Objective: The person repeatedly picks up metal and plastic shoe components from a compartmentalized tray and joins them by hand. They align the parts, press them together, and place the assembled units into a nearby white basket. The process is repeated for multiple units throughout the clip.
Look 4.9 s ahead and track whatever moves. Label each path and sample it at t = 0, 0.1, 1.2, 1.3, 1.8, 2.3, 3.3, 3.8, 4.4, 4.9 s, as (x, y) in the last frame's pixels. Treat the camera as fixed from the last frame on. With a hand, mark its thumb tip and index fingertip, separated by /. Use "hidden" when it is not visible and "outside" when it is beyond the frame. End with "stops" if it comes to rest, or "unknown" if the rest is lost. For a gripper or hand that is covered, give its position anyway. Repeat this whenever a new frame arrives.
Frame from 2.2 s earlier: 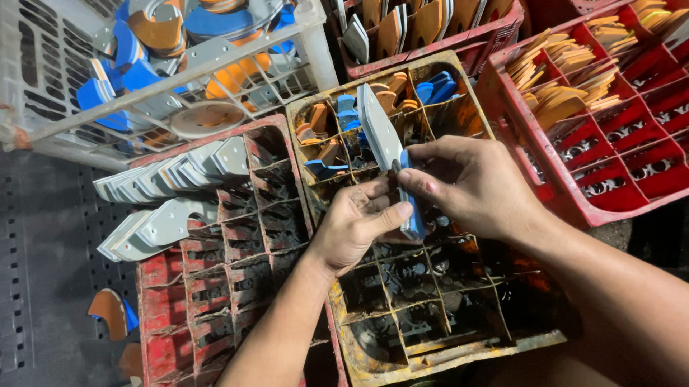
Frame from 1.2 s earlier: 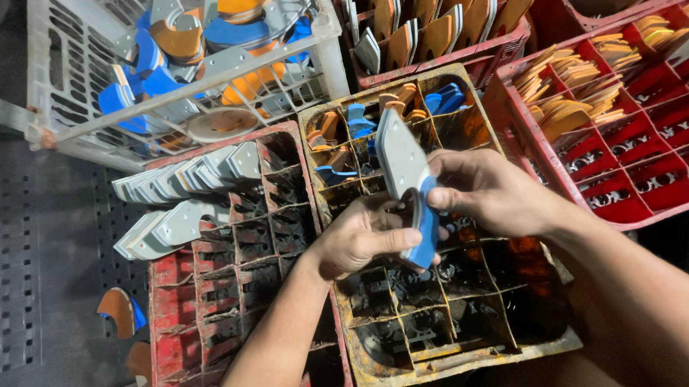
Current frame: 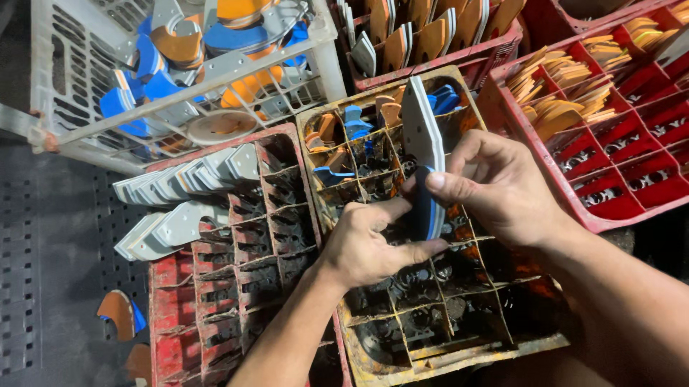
grey metal plate stack with blue plastic cover: (426, 157) (427, 158) (408, 166) (413, 160) (421, 153) (428, 159) (444, 151) (332, 129) (239, 128) (358, 140)
curved blue plastic piece: (334, 174) (334, 174) (334, 174) (334, 174) (334, 174) (334, 174) (334, 174) (321, 176) (308, 178) (365, 176)
left hand: (438, 251)/(430, 213) (439, 251)/(428, 216) (417, 215)/(412, 202) (417, 214)/(416, 194) (435, 236)/(411, 200) (436, 255)/(425, 214) (407, 201)/(395, 190) (303, 157)/(303, 124) (226, 153)/(223, 127) (354, 208)/(347, 150)
right hand: (440, 179)/(455, 183) (440, 179)/(456, 183) (432, 183)/(423, 169) (436, 174)/(432, 164) (442, 162)/(446, 163) (438, 172)/(452, 164) (447, 145)/(460, 149) (364, 173)/(356, 158) (328, 173)/(309, 160) (392, 164)/(394, 154)

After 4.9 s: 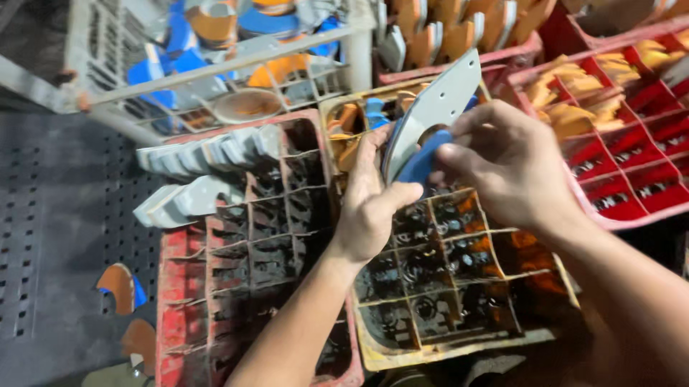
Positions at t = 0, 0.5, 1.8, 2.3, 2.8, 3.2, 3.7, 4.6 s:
grey metal plate stack with blue plastic cover: (424, 120) (462, 121) (499, 141) (497, 143) (489, 140) (463, 145) (456, 126) (620, 157)
curved blue plastic piece: (424, 159) (426, 172) (484, 196) (485, 198) (479, 187) (465, 184) (463, 170) (562, 209)
left hand: (413, 189)/(407, 131) (417, 170)/(418, 136) (470, 191)/(454, 186) (472, 194)/(456, 188) (488, 214)/(459, 181) (443, 204)/(448, 169) (449, 193)/(441, 159) (434, 170)/(474, 202)
right hand: (453, 149)/(455, 140) (471, 187)/(493, 184) (474, 172)/(467, 157) (472, 173)/(466, 154) (468, 170)/(471, 147) (465, 174)/(464, 159) (464, 154)/(467, 141) (636, 98)/(550, 171)

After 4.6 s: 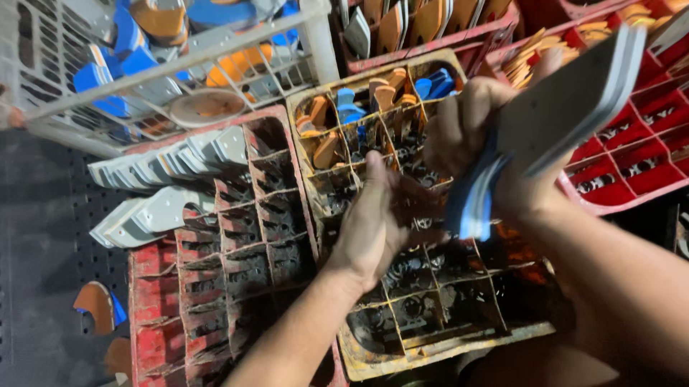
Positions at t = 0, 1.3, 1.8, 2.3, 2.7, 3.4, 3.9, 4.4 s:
grey metal plate stack with blue plastic cover: (533, 134) (284, 43) (216, 58) stops
curved blue plastic piece: (482, 193) (269, 83) (210, 64) stops
grey metal plate stack: (230, 146) (230, 146) (230, 146) (230, 146) (230, 146) (288, 193) (321, 159) (295, 155)
left hand: (376, 159)/(422, 188) (235, 53)/(255, 66) outside (246, 177)/(227, 122) (238, 168)/(222, 140) (300, 230)/(259, 185) (325, 204)/(334, 186) (303, 195)/(314, 174)
right hand: (553, 69)/(483, 152) (459, 83)/(447, 114) (424, 140)/(454, 152) (407, 191)/(426, 186) (484, 174)/(498, 172) (375, 231)/(360, 146) (309, 193)/(300, 168) (342, 149)/(326, 154)

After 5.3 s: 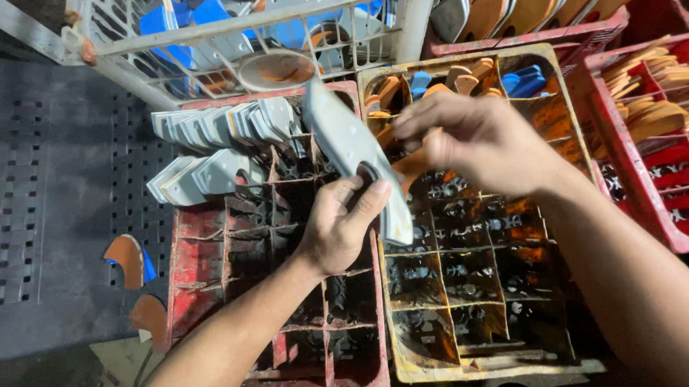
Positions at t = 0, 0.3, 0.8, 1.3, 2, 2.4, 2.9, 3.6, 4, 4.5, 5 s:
grey metal plate stack: (358, 159) (370, 183) (494, 84) (464, 131) (450, 155) (441, 134) (429, 129) (420, 136) (425, 145) (448, 134) (470, 142)
curved orange plastic piece: (413, 166) (429, 185) (380, 177) (367, 164) (381, 169) (386, 164) (385, 165) (384, 167) (386, 171) (391, 179) (402, 191)
left hand: (383, 187)/(396, 199) (401, 202)/(406, 206) (388, 199)/(386, 173) (378, 179)/(357, 142) (389, 190)/(371, 146) (391, 192)/(386, 158) (391, 192)/(389, 155) (389, 189)/(388, 154) (393, 195)/(391, 165) (370, 183)/(387, 182) (393, 208)/(409, 215)
right hand: (415, 160)/(401, 134) (410, 229)/(385, 176) (453, 141)/(439, 115) (422, 146)/(412, 107) (397, 175)/(395, 136) (395, 169)/(389, 138) (394, 166)/(386, 150) (388, 171)/(386, 159) (386, 176)/(383, 155) (402, 163)/(405, 145) (437, 181)/(402, 140)

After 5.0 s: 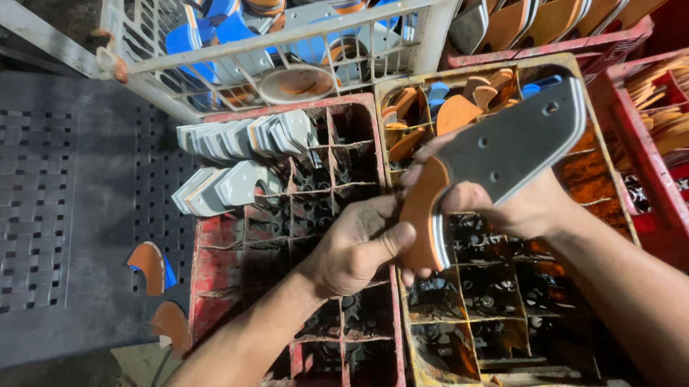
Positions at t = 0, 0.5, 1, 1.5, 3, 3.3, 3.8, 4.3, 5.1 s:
grey metal plate stack: (490, 163) (454, 171) (438, 175) (403, 161) (375, 156) (381, 157) (390, 159) (390, 154) (392, 166)
curved orange plastic piece: (421, 213) (419, 213) (415, 217) (393, 205) (388, 205) (391, 214) (396, 221) (394, 210) (389, 218)
curved orange plastic piece: (458, 115) (458, 115) (458, 115) (458, 115) (438, 174) (414, 191) (412, 196) (415, 192) (411, 207)
left hand: (412, 230)/(428, 234) (425, 235)/(428, 237) (422, 229)/(422, 247) (405, 222)/(405, 219) (398, 192)/(399, 183) (401, 201)/(403, 174) (406, 205)/(405, 177) (410, 211)/(417, 178) (403, 225)/(419, 195)
right hand: (459, 206)/(421, 161) (423, 201)/(415, 181) (423, 206)/(411, 181) (420, 191)/(410, 175) (436, 166)/(430, 142) (410, 186)/(400, 163) (410, 189)/(402, 163) (411, 181)/(405, 160) (419, 189)/(402, 162)

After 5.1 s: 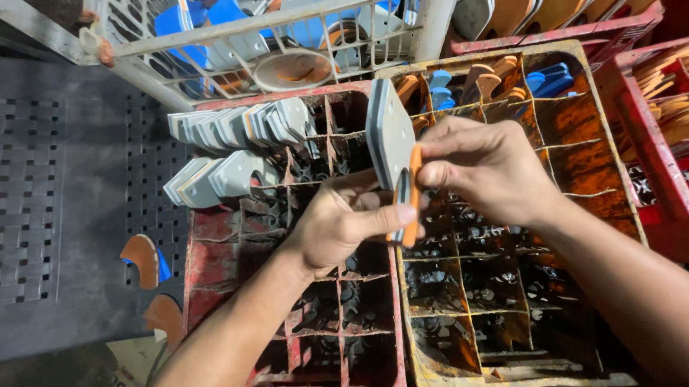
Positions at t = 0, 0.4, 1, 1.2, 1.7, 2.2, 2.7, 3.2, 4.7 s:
grey metal plate stack: (392, 153) (406, 127) (436, 146) (421, 173) (416, 178) (415, 173) (414, 278) (384, 206) (373, 57)
curved orange plastic piece: (389, 206) (388, 186) (417, 198) (407, 214) (399, 205) (408, 221) (389, 241) (370, 261) hidden
curved orange plastic piece: (412, 195) (419, 179) (438, 192) (427, 208) (421, 221) (428, 215) (422, 314) (386, 262) hidden
left hand: (403, 214)/(419, 183) (410, 217)/(397, 180) (425, 240)/(418, 210) (429, 239)/(426, 190) (415, 224)/(420, 177) (431, 237)/(431, 232) (429, 220)/(455, 224) (365, 171)/(414, 188) (350, 158)/(330, 164)
right hand: (420, 177)/(402, 149) (434, 163)/(425, 148) (440, 173)/(414, 162) (429, 182)/(400, 167) (404, 199)/(387, 184) (467, 141)/(415, 156) (485, 235)/(426, 241) (378, 167)/(373, 180) (393, 87)/(388, 28)

